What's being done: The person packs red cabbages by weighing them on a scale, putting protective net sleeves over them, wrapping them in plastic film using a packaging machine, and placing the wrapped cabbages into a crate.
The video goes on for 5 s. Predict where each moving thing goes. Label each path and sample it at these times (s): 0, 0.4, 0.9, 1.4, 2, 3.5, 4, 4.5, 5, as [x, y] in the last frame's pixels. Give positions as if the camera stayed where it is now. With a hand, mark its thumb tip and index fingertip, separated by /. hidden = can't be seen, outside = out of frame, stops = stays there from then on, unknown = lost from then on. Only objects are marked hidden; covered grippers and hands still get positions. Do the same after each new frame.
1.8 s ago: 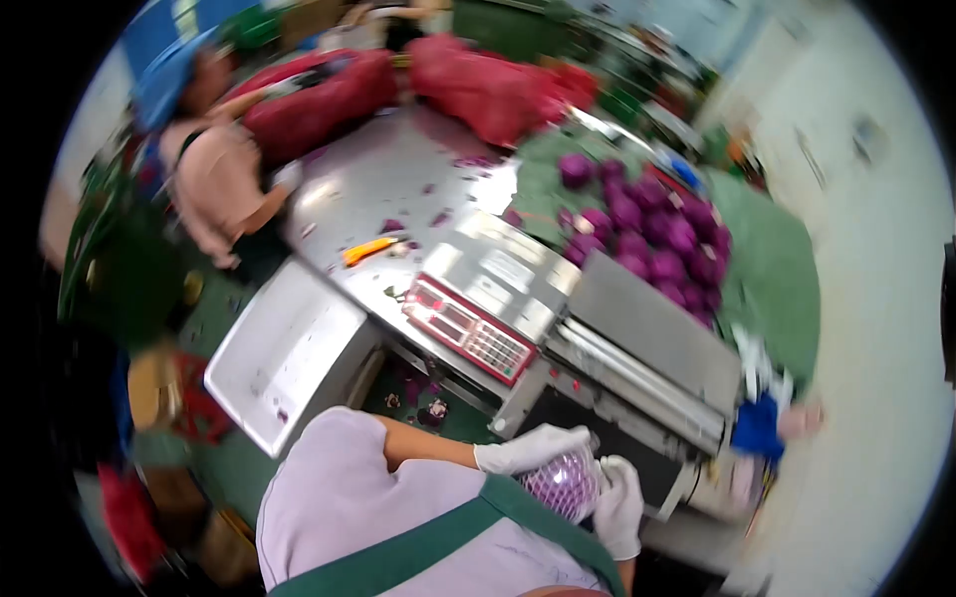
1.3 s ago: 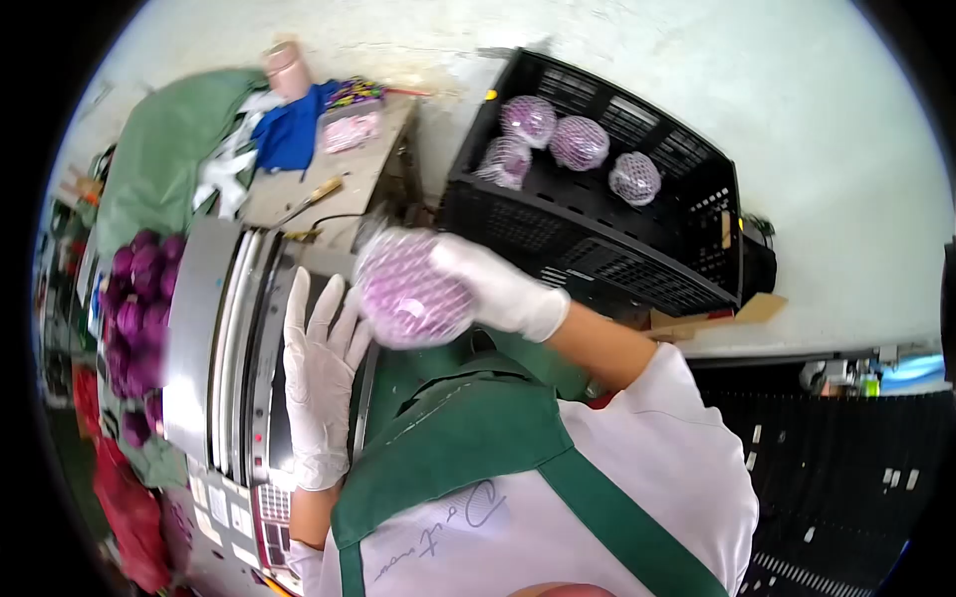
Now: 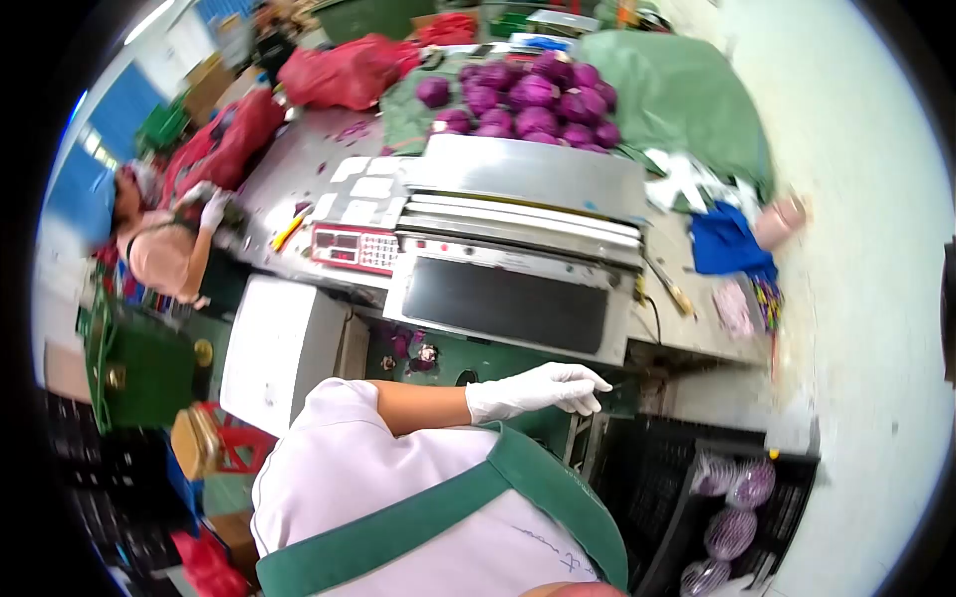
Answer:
red cabbage: [454, 122] [454, 122] [454, 122] [444, 113] [352, 169] [326, 189] stops
white foam net sleeve: hidden hidden hidden hidden hidden [662, 165] [473, 197] [452, 216] [333, 292]
left hand: [594, 386]/[608, 393] [436, 273]/[460, 261] [407, 120]/[404, 111] [448, 98]/[444, 105] [362, 172]/[344, 152] [302, 194]/[291, 188] [445, 187]/[450, 172] [364, 190]/[368, 187] [313, 203]/[316, 197]
right hand: [750, 572]/[764, 579] [659, 357]/[674, 342] [645, 367]/[636, 356] [637, 362]/[628, 349] [640, 358]/[629, 349] [684, 148]/[686, 149] [461, 186]/[467, 179] [379, 184]/[376, 189] [333, 215]/[337, 210]

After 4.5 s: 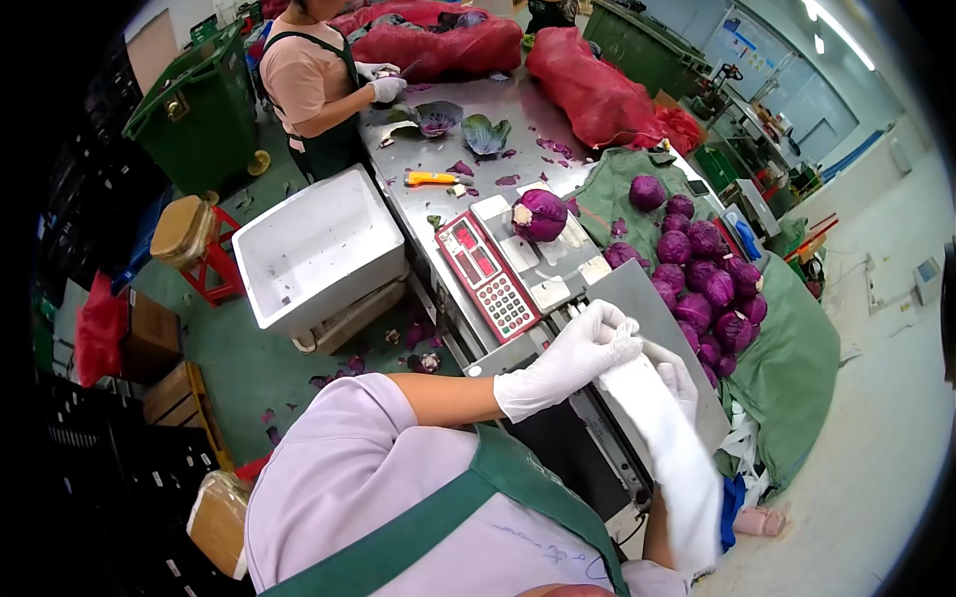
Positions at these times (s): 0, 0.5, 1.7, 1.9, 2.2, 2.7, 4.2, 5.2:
red cabbage: [539, 215] [539, 215] [521, 239] [482, 274] [499, 335] [598, 473] [676, 373] [660, 410]
white foam net sleeve: [668, 440] [501, 361] [529, 233] [503, 271] [500, 348] [598, 456] [676, 373] [660, 410]
clear plastic film: hidden hidden hidden hidden hidden hidden [633, 409] [660, 400]
left hand: [636, 344]/[633, 335] [560, 264]/[567, 262] [512, 199]/[528, 220] [485, 228]/[517, 236] [515, 260]/[538, 279] [625, 367]/[630, 379] [587, 322]/[611, 340] [685, 389]/[666, 392]
right hand: [656, 364]/[638, 346] [563, 292]/[568, 290] [569, 210]/[558, 206] [575, 224]/[560, 229] [548, 366]/[521, 379] [640, 459]/[619, 439] [678, 471]/[675, 453] [661, 440]/[672, 412]

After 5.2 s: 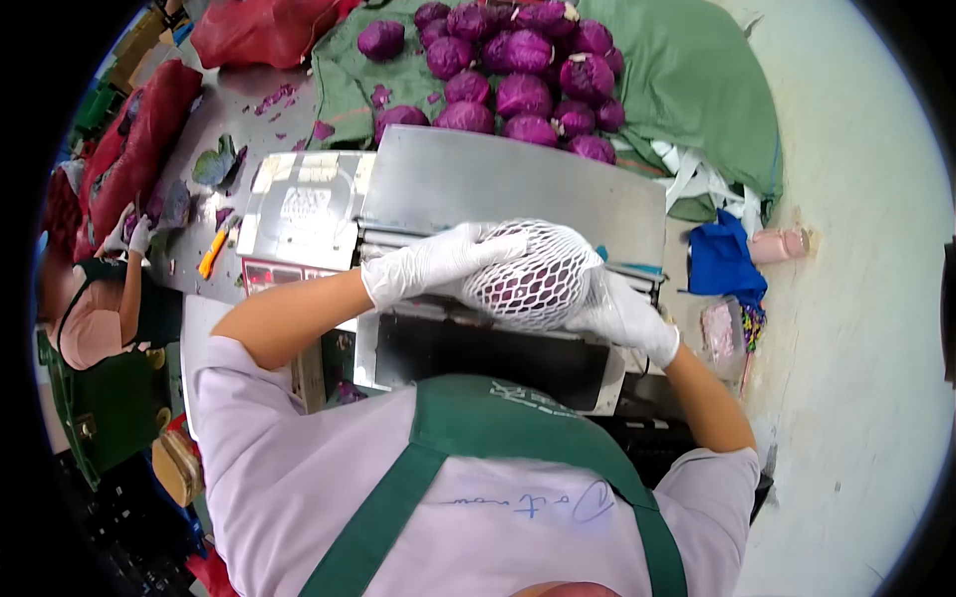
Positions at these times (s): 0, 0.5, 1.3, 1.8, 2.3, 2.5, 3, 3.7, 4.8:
red cabbage: [530, 275] [514, 375] [506, 418] [499, 461] [456, 491] [462, 482] [680, 573] hidden hidden
red cabbage: [450, 57] [450, 57] [450, 57] [450, 57] [450, 57] [450, 57] [450, 57] [450, 57] [391, 54]
white foam net sleeve: [530, 275] [514, 375] [506, 418] [499, 461] [456, 491] [462, 482] [680, 573] hidden hidden
clear plastic film: [515, 269] [496, 336] [503, 423] [500, 458] [462, 494] [469, 488] [681, 576] hidden hidden
left hand: [525, 243]/[525, 242] [486, 372]/[484, 361] [437, 412]/[443, 418] [510, 441]/[523, 426] [479, 480]/[491, 471] [494, 436]/[509, 456] [656, 564]/[658, 547] [482, 464]/[499, 431] [393, 39]/[391, 40]
right hand: [554, 317]/[552, 259] [545, 407]/[530, 393] [566, 426]/[555, 432] [522, 409]/[534, 417] [473, 447]/[466, 442] [486, 471]/[485, 448] [702, 591]/[702, 568] [711, 502]/[735, 489] [624, 409]/[617, 399]

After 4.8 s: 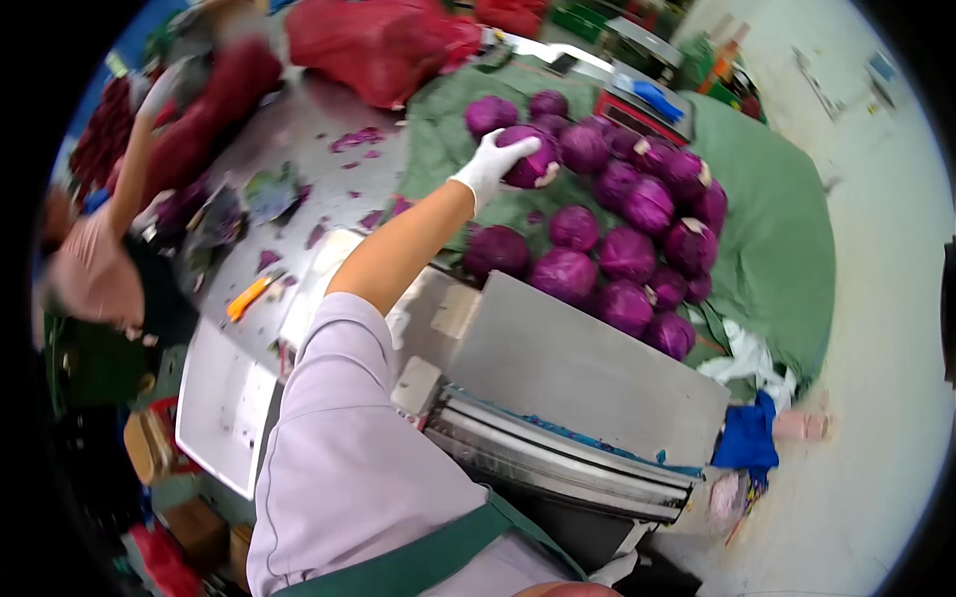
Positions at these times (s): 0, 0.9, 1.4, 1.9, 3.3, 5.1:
red cabbage: [527, 155] [347, 360] [352, 350] stops
white foam net sleeve: hidden hidden hidden [735, 347] outside [363, 532]
left hand: [540, 143]/[528, 135] [372, 391]/[333, 335] [349, 411]/[305, 372] [345, 489]/[309, 460] outside [308, 443]/[327, 441]
right hand: [630, 547]/[625, 537] [753, 529]/[759, 517] [776, 449]/[775, 439] [721, 372]/[719, 361] outside [358, 462]/[371, 452]

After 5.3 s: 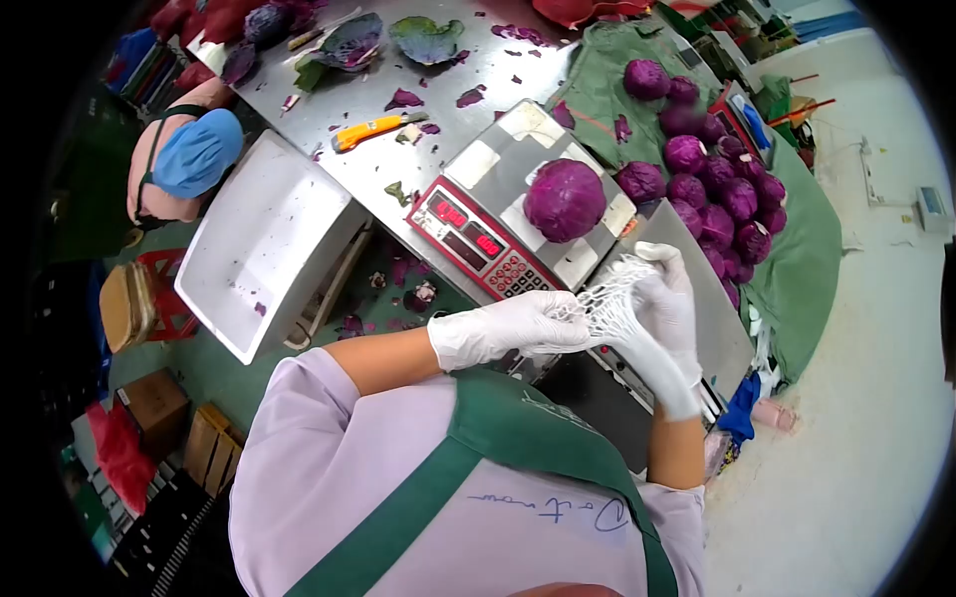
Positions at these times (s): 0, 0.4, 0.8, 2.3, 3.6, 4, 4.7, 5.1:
red cabbage: [565, 200] [565, 200] [563, 210] [635, 454] [702, 326] [700, 338] [714, 345] [716, 340]
white foam net sleeve: [627, 321] [563, 237] [562, 202] [637, 447] [700, 328] [698, 343] [711, 350] [713, 343]
left hand: [580, 322]/[586, 321] [501, 212]/[509, 221] [502, 195]/[533, 213] [639, 432]/[664, 431] [741, 303]/[728, 308] [730, 304]/[706, 288] [678, 299]/[676, 278] [737, 338]/[726, 310]
right hand: [624, 276]/[625, 250] [634, 205]/[638, 214] [582, 151]/[556, 165] [679, 451]/[647, 422] [739, 326]/[724, 309] [746, 343]/[732, 327] [738, 402]/[744, 385] [743, 358]/[725, 333]

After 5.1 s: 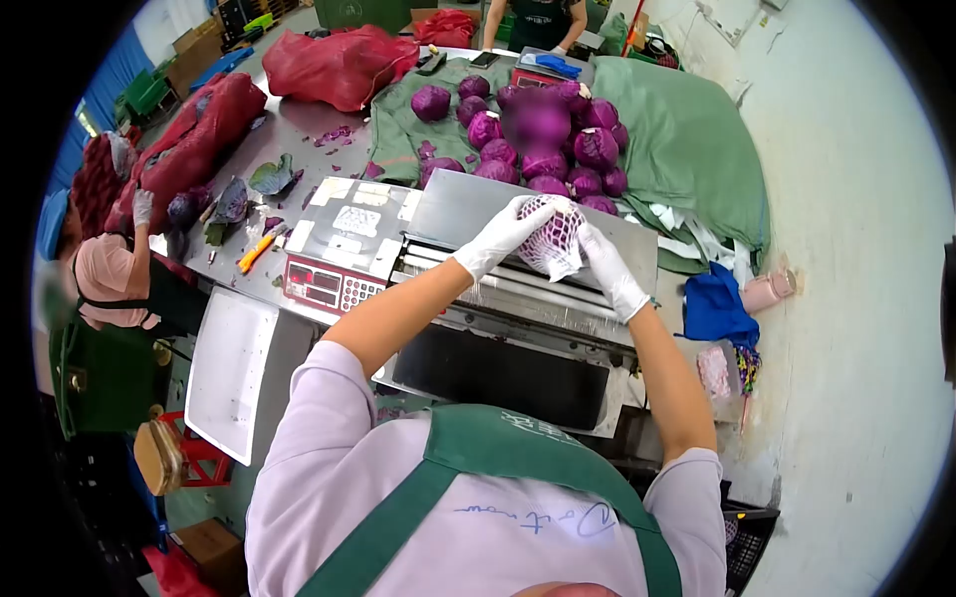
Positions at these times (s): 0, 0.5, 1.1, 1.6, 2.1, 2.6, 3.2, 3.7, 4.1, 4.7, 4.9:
red cabbage: [548, 234] [538, 230] [538, 230] [541, 210] [524, 371] [519, 380] [521, 431] [527, 450] [439, 458] [521, 519] outside
white foam net sleeve: [550, 239] [540, 233] [540, 233] [543, 214] [525, 372] [519, 380] [521, 431] [527, 449] [441, 457] [518, 514] outside
clear plastic film: [515, 303] [515, 303] [522, 291] [536, 240] [505, 338] [503, 377] [520, 431] [528, 440] [455, 450] [498, 478] [618, 582]
left hand: [553, 212]/[545, 203] [428, 249]/[439, 234] [440, 251]/[445, 260] [533, 235]/[536, 178] [513, 344]/[531, 379] [429, 370]/[434, 373] [465, 427]/[464, 433] [518, 451]/[538, 434] [455, 388]/[481, 427] [544, 452]/[556, 474] [662, 585]/[668, 562]
right hand: [584, 226]/[568, 224] [632, 292]/[621, 263] [621, 313]/[623, 316] [555, 247]/[573, 187] [555, 372]/[539, 367] [580, 416]/[561, 420] [548, 448]/[554, 446] [550, 401]/[555, 410] [495, 401]/[499, 406] [570, 522]/[564, 498] outside/[667, 590]

